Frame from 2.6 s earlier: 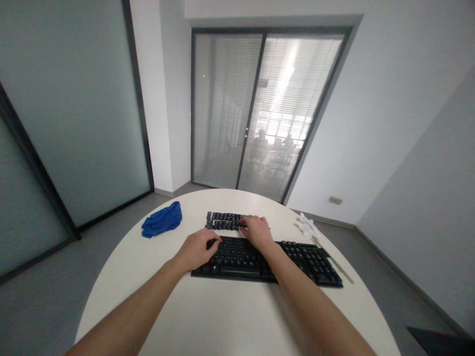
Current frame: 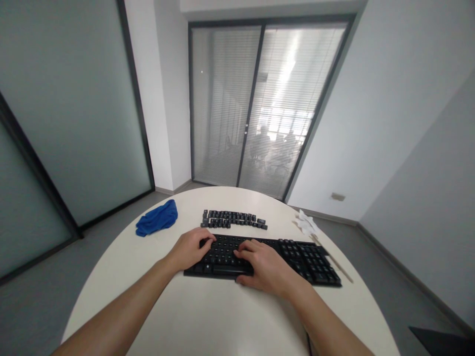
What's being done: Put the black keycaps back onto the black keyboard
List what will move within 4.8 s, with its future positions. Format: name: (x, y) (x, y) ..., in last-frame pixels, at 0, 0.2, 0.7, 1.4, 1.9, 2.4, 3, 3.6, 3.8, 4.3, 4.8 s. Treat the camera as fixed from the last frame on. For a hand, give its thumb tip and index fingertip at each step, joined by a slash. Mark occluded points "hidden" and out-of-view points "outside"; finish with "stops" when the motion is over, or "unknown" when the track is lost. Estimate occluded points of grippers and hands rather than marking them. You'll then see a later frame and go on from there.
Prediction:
black keycap: (229, 224) (229, 224) (229, 224) (229, 224) (229, 224) (229, 224) (231, 225) (233, 235) (231, 247) (231, 252) (232, 253)
left hand: (211, 239)/(215, 242) (211, 239)/(215, 242) (212, 240)/(216, 243) (212, 239)/(215, 242) (211, 239)/(215, 242) (215, 238)/(217, 239) (229, 228)/(233, 226) (232, 236)/(236, 236) (228, 248)/(233, 247) (229, 252)/(233, 253) (229, 252)/(234, 252)
right hand: (237, 281)/(233, 257) (240, 279)/(234, 259) (242, 280)/(234, 260) (242, 282)/(235, 261) (241, 284)/(237, 260) (242, 265)/(238, 260) stops

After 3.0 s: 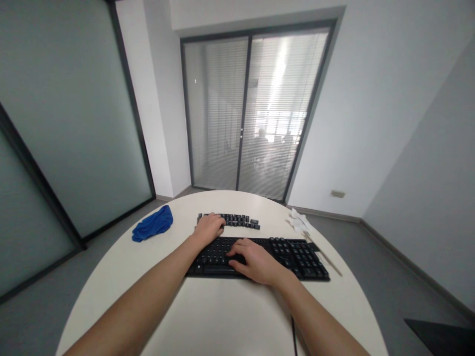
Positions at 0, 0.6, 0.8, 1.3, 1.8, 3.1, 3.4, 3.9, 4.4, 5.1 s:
black keycap: (223, 226) (223, 236) (221, 247) (221, 252) (221, 252) (222, 254) stops
left hand: (221, 230)/(225, 228) (222, 237)/(226, 236) (218, 248)/(222, 247) (218, 252)/(223, 252) (218, 252)/(224, 252) (220, 254)/(224, 257) (219, 254)/(222, 254) (211, 277)/(220, 260) (212, 276)/(219, 264) (210, 234)/(214, 232)
right hand: (231, 263)/(228, 258) (231, 263)/(227, 256) (231, 262)/(227, 257) (231, 262)/(226, 256) (230, 262)/(225, 254) (230, 262)/(223, 256) (228, 264)/(221, 255) (229, 284)/(219, 255) stops

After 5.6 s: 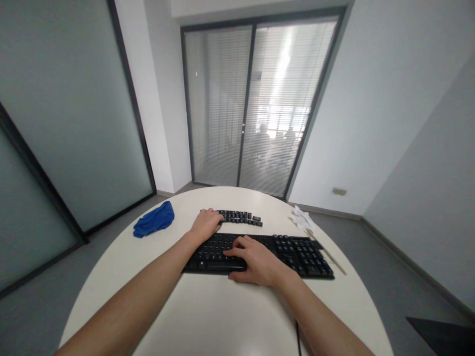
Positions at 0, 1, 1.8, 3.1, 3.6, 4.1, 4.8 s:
black keycap: (220, 222) (217, 248) (217, 248) (214, 251) (216, 251) stops
left hand: (220, 226)/(224, 224) (215, 251)/(220, 248) (215, 250)/(220, 249) (213, 264)/(216, 259) (215, 249)/(213, 256) (209, 226)/(210, 227) (215, 225)/(220, 225)

